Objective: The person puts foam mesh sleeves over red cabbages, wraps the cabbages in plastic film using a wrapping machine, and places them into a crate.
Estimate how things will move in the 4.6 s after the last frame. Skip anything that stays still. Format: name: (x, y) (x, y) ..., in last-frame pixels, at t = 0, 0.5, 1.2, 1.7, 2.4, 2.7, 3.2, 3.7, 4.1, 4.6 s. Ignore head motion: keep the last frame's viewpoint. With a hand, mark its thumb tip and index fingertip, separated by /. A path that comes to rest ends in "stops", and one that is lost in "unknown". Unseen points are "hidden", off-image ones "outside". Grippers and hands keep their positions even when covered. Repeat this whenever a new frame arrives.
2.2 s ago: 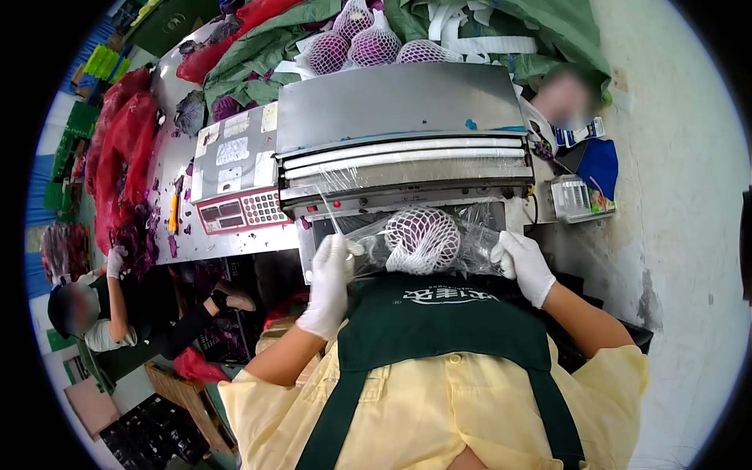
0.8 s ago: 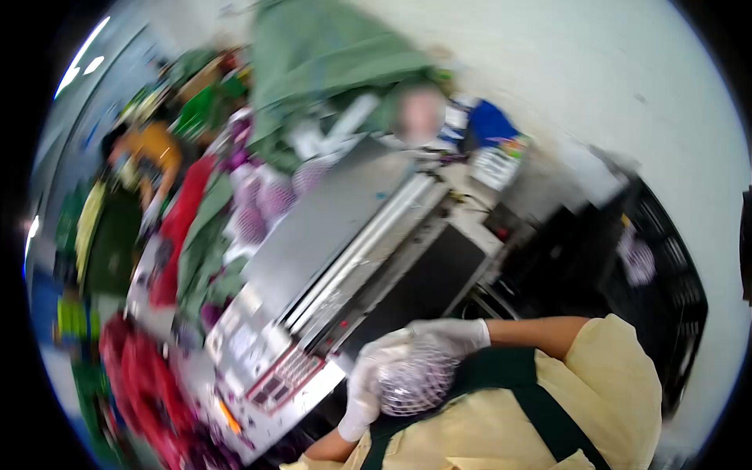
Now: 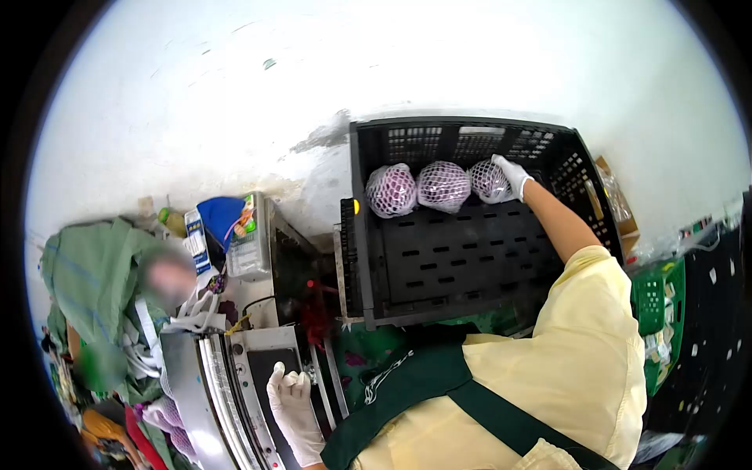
red cabbage in white foam mesh: (184, 441) (184, 441) (210, 462) outside (213, 461) (213, 461) (213, 463) (298, 463) outside (363, 437)
clear plastic wrapping film: (228, 399) (228, 399) (228, 399) (228, 399) (228, 399) outside outside (271, 469) outside (217, 400)
left hand: (270, 386)/(278, 369) outside outside/(204, 469) outside outside outside outside outside/(294, 466) outside outside/(370, 467)
right hand: (494, 155)/(490, 167) (243, 326)/(237, 321) outside/(198, 456) outside (214, 411)/(204, 428) (232, 426)/(231, 430) (197, 439)/(186, 444) (290, 460)/(300, 458) (309, 449)/(308, 444) (348, 408)/(359, 405)

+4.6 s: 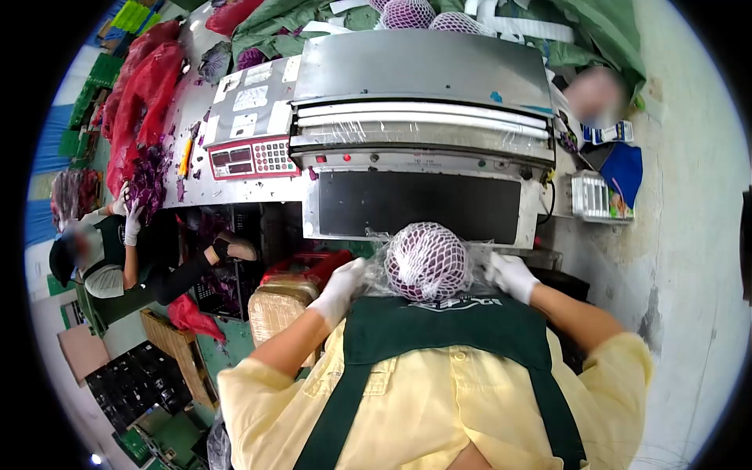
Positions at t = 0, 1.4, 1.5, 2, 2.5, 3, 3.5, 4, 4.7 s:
red cabbage in white foam mesh: (427, 262) (651, 425) (616, 448) (585, 437) hidden hidden hidden hidden hidden
red cabbage in white foam mesh: (455, 25) (455, 25) (455, 25) (455, 25) (455, 25) (456, 25) outside (427, 41) (437, 38)
left hand: (375, 263)/(383, 265) (691, 293)/(671, 274) (684, 284)/(668, 268) (650, 248)/(634, 236) outside (446, 4)/(441, 13) outside outside/(385, 2) (354, 52)/(362, 20)
right hand: (482, 264)/(481, 277) (651, 451)/(663, 436) outside/(628, 459) (596, 449)/(590, 449) (672, 159)/(663, 143) (463, 2)/(470, 12) outside outside/(420, 5) (517, 56)/(506, 29)

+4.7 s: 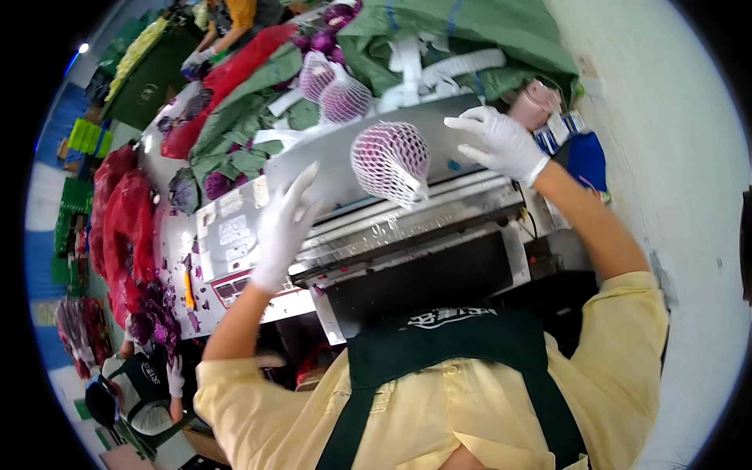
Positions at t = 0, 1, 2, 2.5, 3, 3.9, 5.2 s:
red cabbage in white foam mesh: (390, 161) (391, 158) (442, 290) (458, 331) (431, 380) (419, 360) (627, 366)
clear plastic wrapping film: (405, 229) (405, 195) (425, 255) (401, 230) stops
left hand: (321, 203)/(315, 168) (385, 193)/(366, 126) (384, 328)/(389, 330) (420, 333)/(428, 333) (402, 342)/(408, 330) (388, 317)/(410, 295) (414, 268)/(435, 258)
right hand: (466, 145)/(449, 122) (412, 143)/(388, 114) (496, 289)/(495, 293) (480, 316)/(477, 317) (401, 336)/(418, 328) (416, 310)/(405, 309) (649, 359)/(654, 354)

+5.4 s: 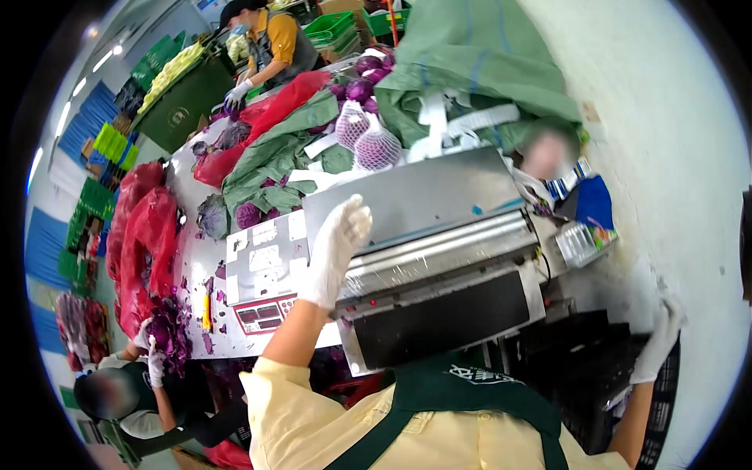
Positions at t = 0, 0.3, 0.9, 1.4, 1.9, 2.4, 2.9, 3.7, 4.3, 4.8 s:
red cabbage in white foam mesh: (377, 148) (377, 148) (373, 134) (415, 198) (417, 204) (410, 201) (410, 201) (458, 325) (452, 327) (468, 363)
clear plastic wrapping film: (429, 258) (429, 258) (429, 258) (429, 258) (429, 258) (429, 258) (415, 214) (436, 293) (439, 300) (429, 266)
left hand: (344, 204)/(359, 199) (342, 141)/(349, 146) (352, 108)/(356, 121) (390, 162)/(394, 164) (375, 182)/(382, 191) (347, 277)/(370, 253) (345, 233)/(328, 192) (431, 310)/(457, 320) (380, 352)/(390, 366) (453, 375)/(459, 366)
right hand: (660, 311)/(662, 298) (453, 143)/(445, 140) (375, 99)/(372, 112) (424, 162)/(409, 162) (434, 171)/(423, 181) (508, 225)/(487, 223) (495, 134)/(491, 131) (489, 338)/(462, 331) (525, 306)/(524, 327) (473, 367)/(466, 365)

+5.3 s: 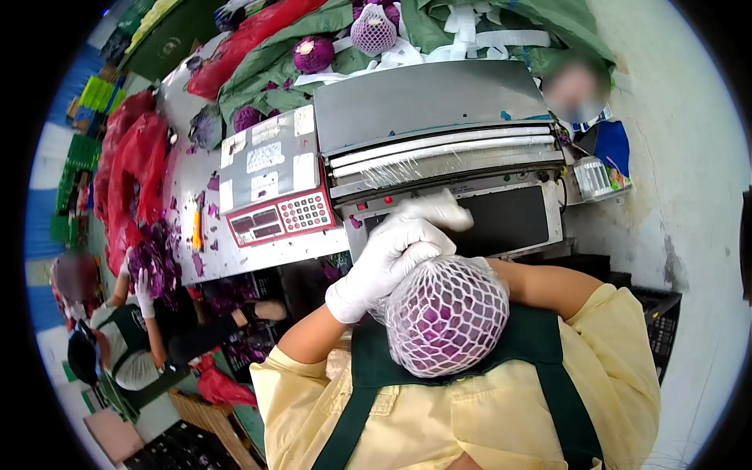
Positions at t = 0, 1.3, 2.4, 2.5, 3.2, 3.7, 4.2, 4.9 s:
red cabbage in white foam mesh: (447, 315) (634, 358) stops
red cabbage in white foam mesh: (374, 32) (374, 32) (374, 38) (373, 39) (357, 16) (443, 80) (461, 83) (461, 83)
clear plastic wrapping film: (441, 166) (441, 166) (441, 166) (441, 166) (441, 166) (441, 166) (441, 166) (459, 155)
left hand: (442, 244)/(442, 241) (577, 221)/(578, 221) (379, 33)/(360, 21) (377, 30)/(365, 26) (320, 1)/(343, 14) (405, 36)/(427, 50) (425, 55)/(412, 45) (400, 136)/(408, 135)
right hand: (414, 267)/(398, 267) (650, 358)/(650, 352) (517, 78)/(510, 76) (465, 41)/(458, 43) outside/(375, 1) (455, 41)/(440, 43) (493, 56)/(486, 54) (545, 123)/(548, 124)

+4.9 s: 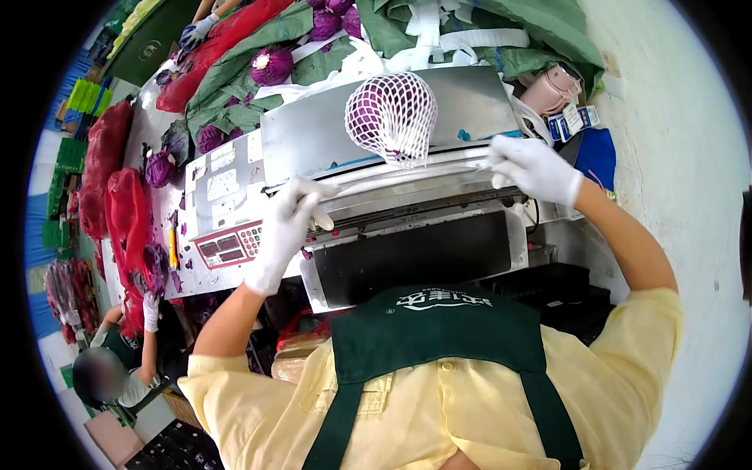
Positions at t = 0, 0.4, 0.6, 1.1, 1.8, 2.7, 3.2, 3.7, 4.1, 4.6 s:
red cabbage in white foam mesh: (390, 116) (385, 103) (383, 107) (421, 303) (437, 307) (344, 402) (530, 404) (622, 427) (586, 429) hidden
clear plastic wrapping film: (405, 182) (402, 148) (406, 161) (405, 253) (433, 298) (439, 168) stops
left hand: (315, 192)/(323, 189) (373, 144)/(360, 67) (361, 96)/(362, 83) (378, 279)/(410, 288) (344, 326)/(359, 327) (321, 315)/(349, 308) (514, 380)/(548, 321) (618, 317)/(613, 299) (538, 324)/(537, 305) (311, 197)/(345, 186)
right hand: (493, 159)/(497, 159) (431, 88)/(409, 54) (423, 130)/(408, 83) (449, 287)/(438, 279) (519, 272)/(521, 291) (296, 370)/(293, 382) (567, 377)/(545, 355) (624, 426)/(614, 416) (635, 400)/(644, 392) (667, 185)/(662, 165)

